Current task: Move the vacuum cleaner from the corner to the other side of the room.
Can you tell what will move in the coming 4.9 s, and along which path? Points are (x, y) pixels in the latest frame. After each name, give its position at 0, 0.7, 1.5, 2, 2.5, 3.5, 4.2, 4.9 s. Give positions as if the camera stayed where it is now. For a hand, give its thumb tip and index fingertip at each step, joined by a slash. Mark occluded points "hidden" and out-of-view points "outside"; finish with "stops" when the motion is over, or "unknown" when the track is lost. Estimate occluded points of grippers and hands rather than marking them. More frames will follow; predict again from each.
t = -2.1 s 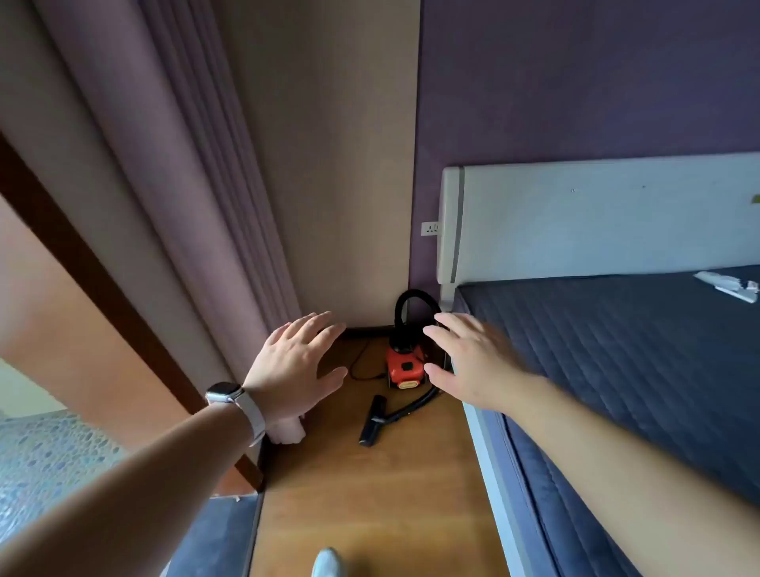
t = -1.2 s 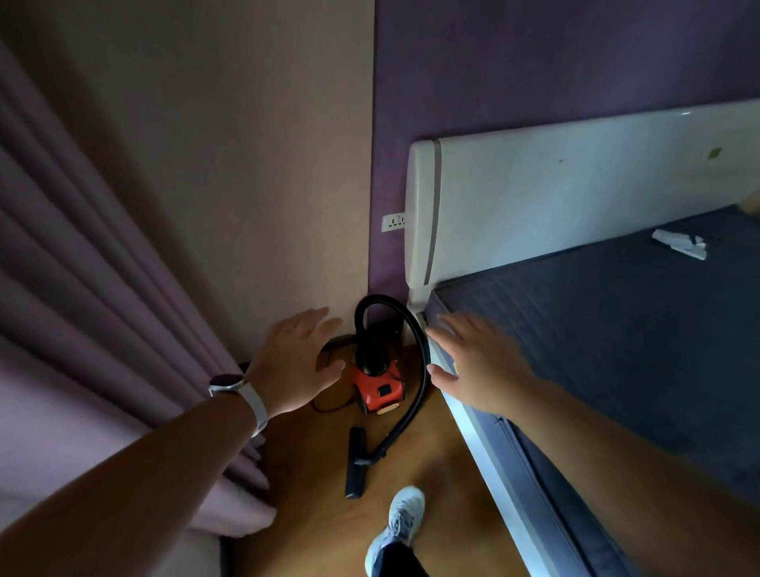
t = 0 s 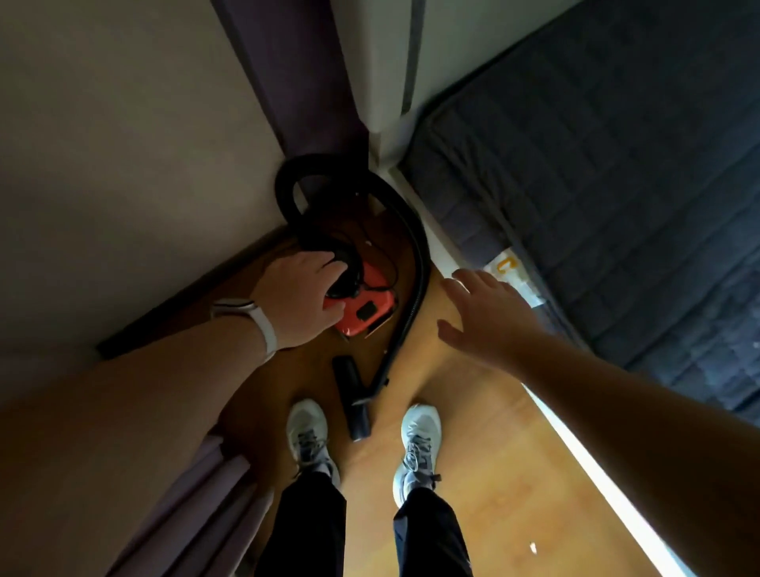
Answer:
red canister vacuum cleaner: (359, 297) (359, 297) (352, 296) (350, 303) (343, 312) (366, 429) hidden hidden
black ribbed vacuum hose with nozzle: (404, 212) (404, 212) (361, 228) (352, 241) (325, 218) hidden hidden hidden
black power cord with plug: (389, 268) (389, 268) (389, 268) (389, 268) (273, 230) hidden hidden hidden
left hand: (342, 304)/(339, 261) (349, 286)/(347, 256) (342, 293)/(355, 259) (339, 293)/(331, 287) (330, 300)/(315, 302) (325, 439)/(234, 446) unknown
right hand: (439, 323)/(448, 294) (394, 249)/(417, 209) (380, 264)/(388, 252) (380, 277)/(389, 274) (374, 289)/(386, 281) (591, 408)/(626, 337) unknown

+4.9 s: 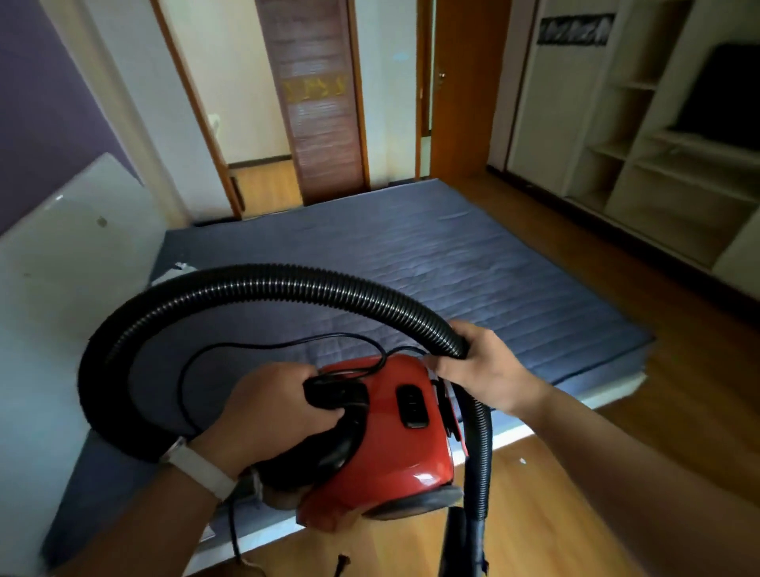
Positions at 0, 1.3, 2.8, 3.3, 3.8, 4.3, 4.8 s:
red canister vacuum cleaner: (368, 440) (618, 293) outside outside outside outside outside
black ribbed vacuum hose with nozzle: (315, 285) (643, 193) outside outside outside outside (755, 88)
black power cord with plug: (237, 345) (574, 219) outside outside outside outside (722, 107)
left hand: (343, 409)/(317, 403) (617, 273)/(602, 266) outside outside outside outside outside/(756, 127)
right hand: (427, 366)/(433, 353) (706, 265)/(724, 265) outside outside outside outside outside

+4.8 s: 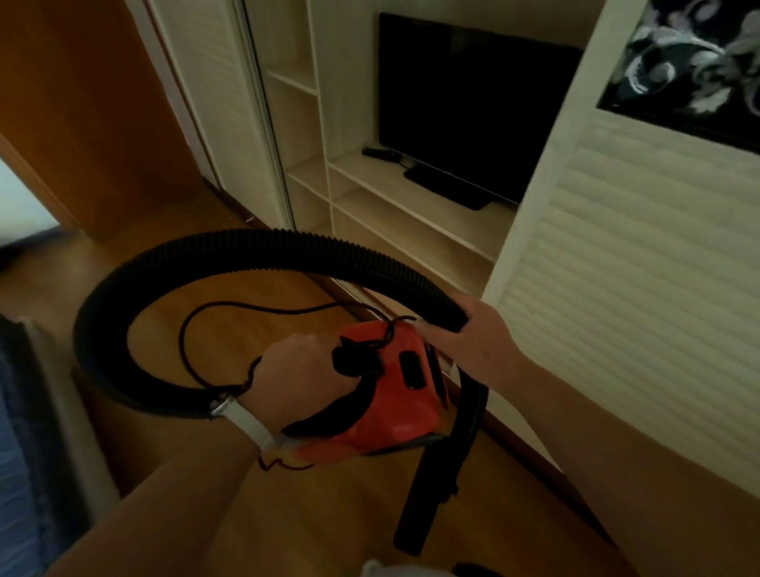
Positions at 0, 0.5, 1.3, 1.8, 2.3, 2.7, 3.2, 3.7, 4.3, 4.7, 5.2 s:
red canister vacuum cleaner: (368, 395) (265, 315) (144, 234) (29, 209) outside outside outside outside outside outside outside
black ribbed vacuum hose with nozzle: (297, 251) (178, 203) (25, 142) outside outside outside outside outside outside outside outside
black power cord with plug: (237, 305) (138, 266) (8, 206) outside outside outside outside outside outside outside outside
left hand: (358, 363)/(333, 364) (254, 292)/(235, 293) (122, 214)/(102, 216) (14, 197)/(12, 193) outside outside outside outside outside outside outside
right hand: (415, 322)/(422, 315) (288, 238)/(294, 231) (144, 158)/(146, 153) (39, 143)/(40, 135) outside outside outside outside outside outside outside

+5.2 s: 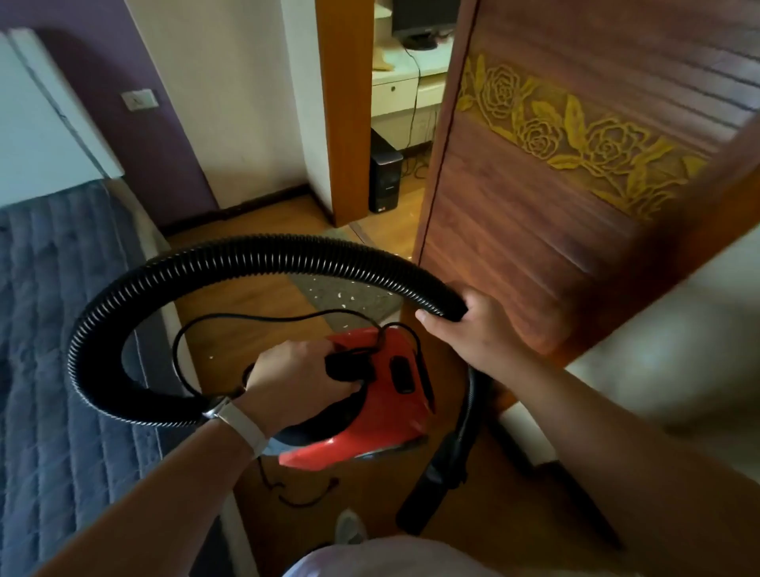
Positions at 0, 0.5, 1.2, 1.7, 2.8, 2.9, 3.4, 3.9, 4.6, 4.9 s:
red canister vacuum cleaner: (359, 399) (278, 317) (223, 217) (187, 176) (175, 131) (181, 132) (212, 168) (239, 211) (259, 229) (262, 229)
black ribbed vacuum hose with nozzle: (285, 253) (201, 165) (135, 80) (117, 65) (139, 37) (146, 41) (188, 78) (228, 140) (266, 167) (273, 172)
black power cord with plug: (237, 316) (161, 211) (183, 105) (143, 86) (162, 52) (167, 53) (199, 106) (230, 168) (248, 169) (248, 169)
left hand: (363, 377)/(337, 364) (274, 274)/(258, 269) (211, 164)/(190, 169) (170, 131)/(161, 135) (164, 94)/(155, 94) (169, 96)/(159, 94) (201, 140)/(194, 138) (231, 192)/(227, 189) (245, 208)/(250, 207) (247, 211)/(256, 205)
right hand: (418, 315)/(429, 309) (323, 218)/(333, 215) (240, 118)/(244, 117) (195, 92)/(200, 88) (197, 67)/(202, 67) (202, 70)/(206, 70) (223, 103)/(225, 98) (251, 160)/(254, 160) (281, 184)/(286, 185) (286, 194)/(291, 195)

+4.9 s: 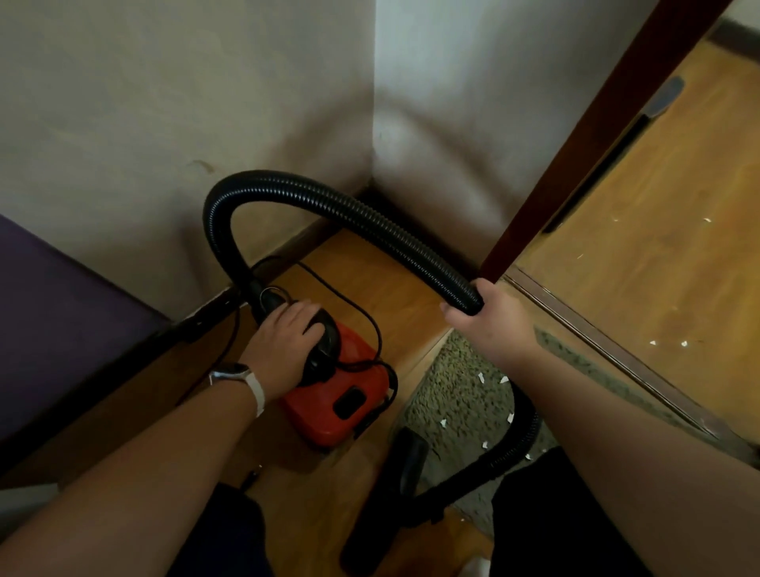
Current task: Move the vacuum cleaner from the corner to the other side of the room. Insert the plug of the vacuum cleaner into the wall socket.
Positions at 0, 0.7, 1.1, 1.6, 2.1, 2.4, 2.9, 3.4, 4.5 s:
red canister vacuum cleaner: (332, 381) (327, 385) (309, 374) (311, 364) (292, 371) stops
black ribbed vacuum hose with nozzle: (374, 226) (395, 230) (444, 207) (450, 218) (451, 218) (451, 210) stops
black power cord with plug: (332, 289) (332, 289) (332, 289) (332, 289) (283, 291) (214, 314) (92, 363) (55, 350) (112, 321)
left hand: (288, 366)/(312, 337) (316, 333)/(297, 322) (322, 321)/(316, 313) (313, 329)/(302, 305) (300, 323)/(292, 317) (281, 335)/(257, 341) (221, 335)/(230, 351) (192, 335)/(207, 356) (233, 362)/(246, 374)
right hand: (441, 304)/(458, 301) (437, 322)/(447, 323) (457, 308)/(465, 319) (461, 322)/(469, 324) (467, 308)/(493, 292) (434, 310)/(451, 282) (216, 378)/(219, 361) (234, 334)/(234, 354) (270, 310)/(268, 315)

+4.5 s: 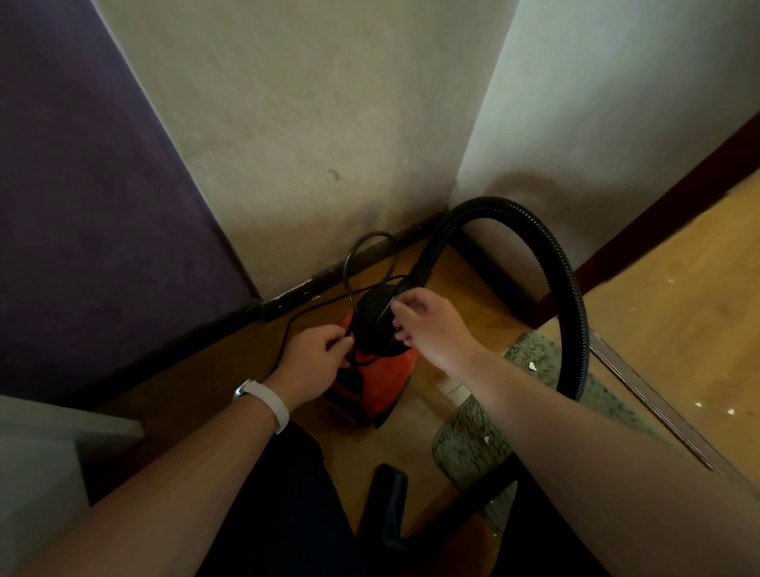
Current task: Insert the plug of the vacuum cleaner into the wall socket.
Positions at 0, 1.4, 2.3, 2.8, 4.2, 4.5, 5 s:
black power cord with plug: (354, 280) (337, 268) (475, 196) (458, 208) (402, 279) (365, 258) (312, 268)
left hand: (347, 339)/(356, 351) (277, 274)/(273, 271) (423, 178)/(386, 216) (404, 228)/(356, 258) (345, 265)/(313, 296) (354, 235)/(351, 267) (270, 309)/(308, 361)
right hand: (395, 300)/(389, 305) (431, 210)/(430, 241) (481, 199)/(454, 194) (491, 196)/(481, 208) (451, 269)/(457, 275) (359, 262)/(378, 278) (344, 259)/(366, 279)

